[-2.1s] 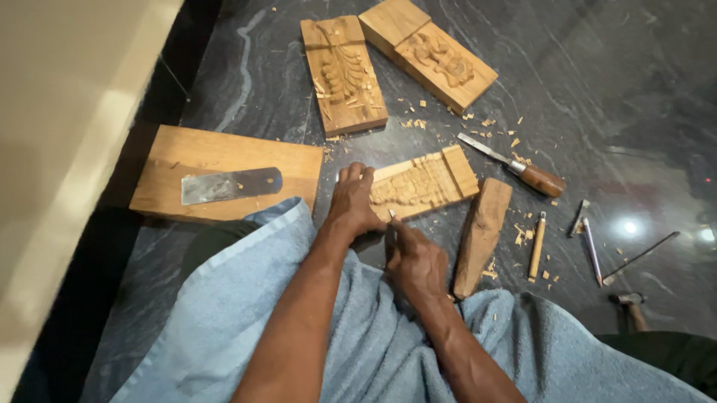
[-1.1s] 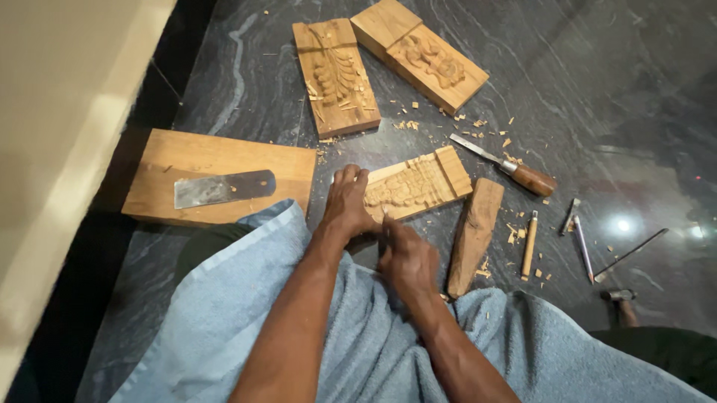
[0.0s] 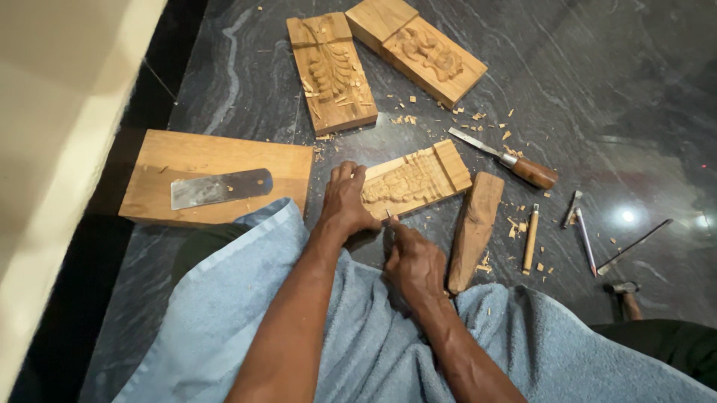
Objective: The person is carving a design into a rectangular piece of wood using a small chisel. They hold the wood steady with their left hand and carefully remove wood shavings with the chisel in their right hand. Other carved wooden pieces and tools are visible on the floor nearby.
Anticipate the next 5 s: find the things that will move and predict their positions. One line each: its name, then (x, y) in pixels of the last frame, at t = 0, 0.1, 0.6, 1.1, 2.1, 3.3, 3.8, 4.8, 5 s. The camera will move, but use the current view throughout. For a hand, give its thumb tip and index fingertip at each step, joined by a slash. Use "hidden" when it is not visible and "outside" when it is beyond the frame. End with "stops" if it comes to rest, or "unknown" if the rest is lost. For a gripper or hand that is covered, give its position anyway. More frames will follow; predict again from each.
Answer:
right hand: (397, 243)/(391, 219) (395, 243)/(390, 220) (391, 237)/(387, 217) (397, 240)/(393, 219) (395, 237)/(391, 215) (392, 234)/(386, 216) (390, 235)/(383, 215) (390, 242)/(383, 221) (387, 230)/(381, 211)

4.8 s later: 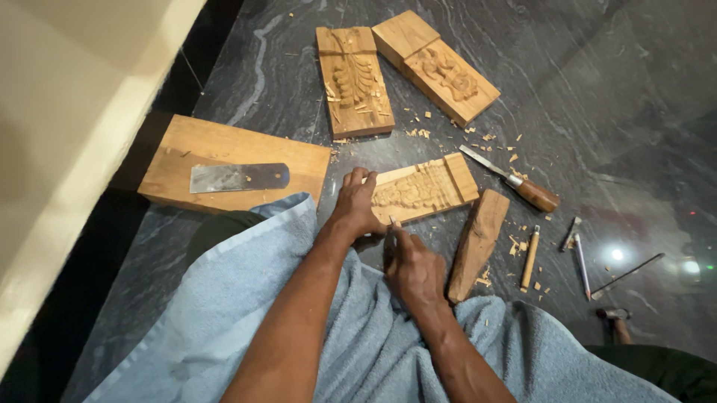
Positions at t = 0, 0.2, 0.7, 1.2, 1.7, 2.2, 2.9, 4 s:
right hand: (398, 250)/(393, 228) (396, 238)/(391, 219) (394, 235)/(390, 219) (395, 240)/(389, 221) (393, 239)/(388, 221) (392, 242)/(390, 222) stops

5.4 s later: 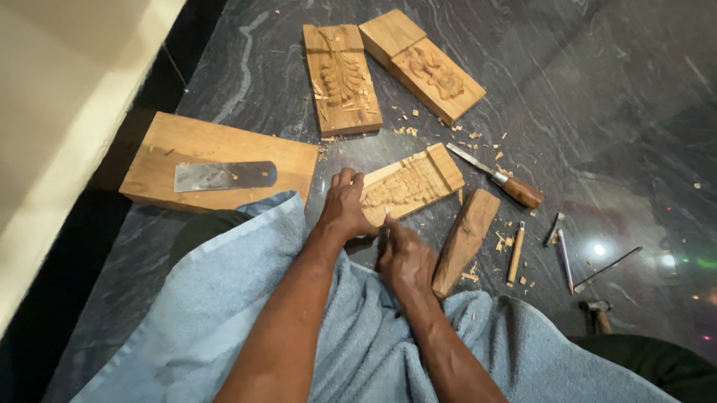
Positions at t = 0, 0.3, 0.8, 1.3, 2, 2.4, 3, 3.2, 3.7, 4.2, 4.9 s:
pale carved wooden block with tiered pattern: (404, 187) (404, 190) (403, 190) (381, 172) (403, 200) (405, 198) (404, 198) (402, 198) (369, 172) (383, 197) (389, 176)
small thin carving chisel: (388, 222) (387, 233) (426, 218) (472, 222) (402, 236) (388, 227) (392, 226) (429, 224) (482, 227) (484, 232) (509, 224)
left hand: (381, 228)/(364, 180) (377, 231)/(364, 182) (374, 231)/(364, 181) (337, 168)/(366, 180) (375, 240)/(366, 182) (378, 238)/(367, 188) (377, 237)/(364, 179) (373, 240)/(362, 181) (352, 178)/(358, 181) (356, 221)/(362, 171) (384, 192)/(397, 159)
right hand: (391, 240)/(389, 224) (392, 246)/(386, 225) (426, 233)/(427, 212) (474, 240)/(478, 219) (408, 254)/(403, 230) (392, 248)/(388, 224) (395, 241)/(394, 222) (430, 237)/(428, 217) (480, 235)/(484, 224) (483, 237)/(486, 226) (508, 231)/(511, 219)

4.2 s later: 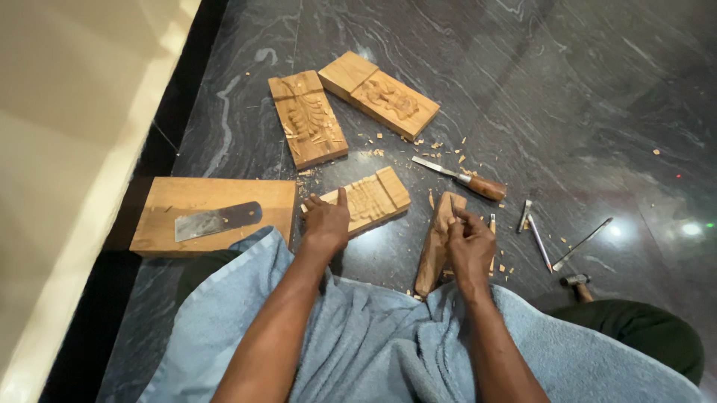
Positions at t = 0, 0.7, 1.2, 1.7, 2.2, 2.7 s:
pale carved wooden block with tiered pattern: (361, 204) (362, 184) (406, 295) (370, 211) (370, 218) (338, 160)
small thin carving chisel: (454, 215) (473, 203) (508, 196) (511, 197) (494, 197) (433, 212)
left hand: (341, 230)/(337, 184) (361, 199)/(366, 167) (377, 304)/(399, 290) (373, 239)/(376, 194) (361, 260)/(355, 195) (345, 196)/(305, 151)
right hand: (453, 220)/(455, 210) (472, 209)/(474, 198) (505, 205)/(504, 195) (509, 203)/(508, 195) (493, 203)/(493, 193) (429, 216)/(428, 215)

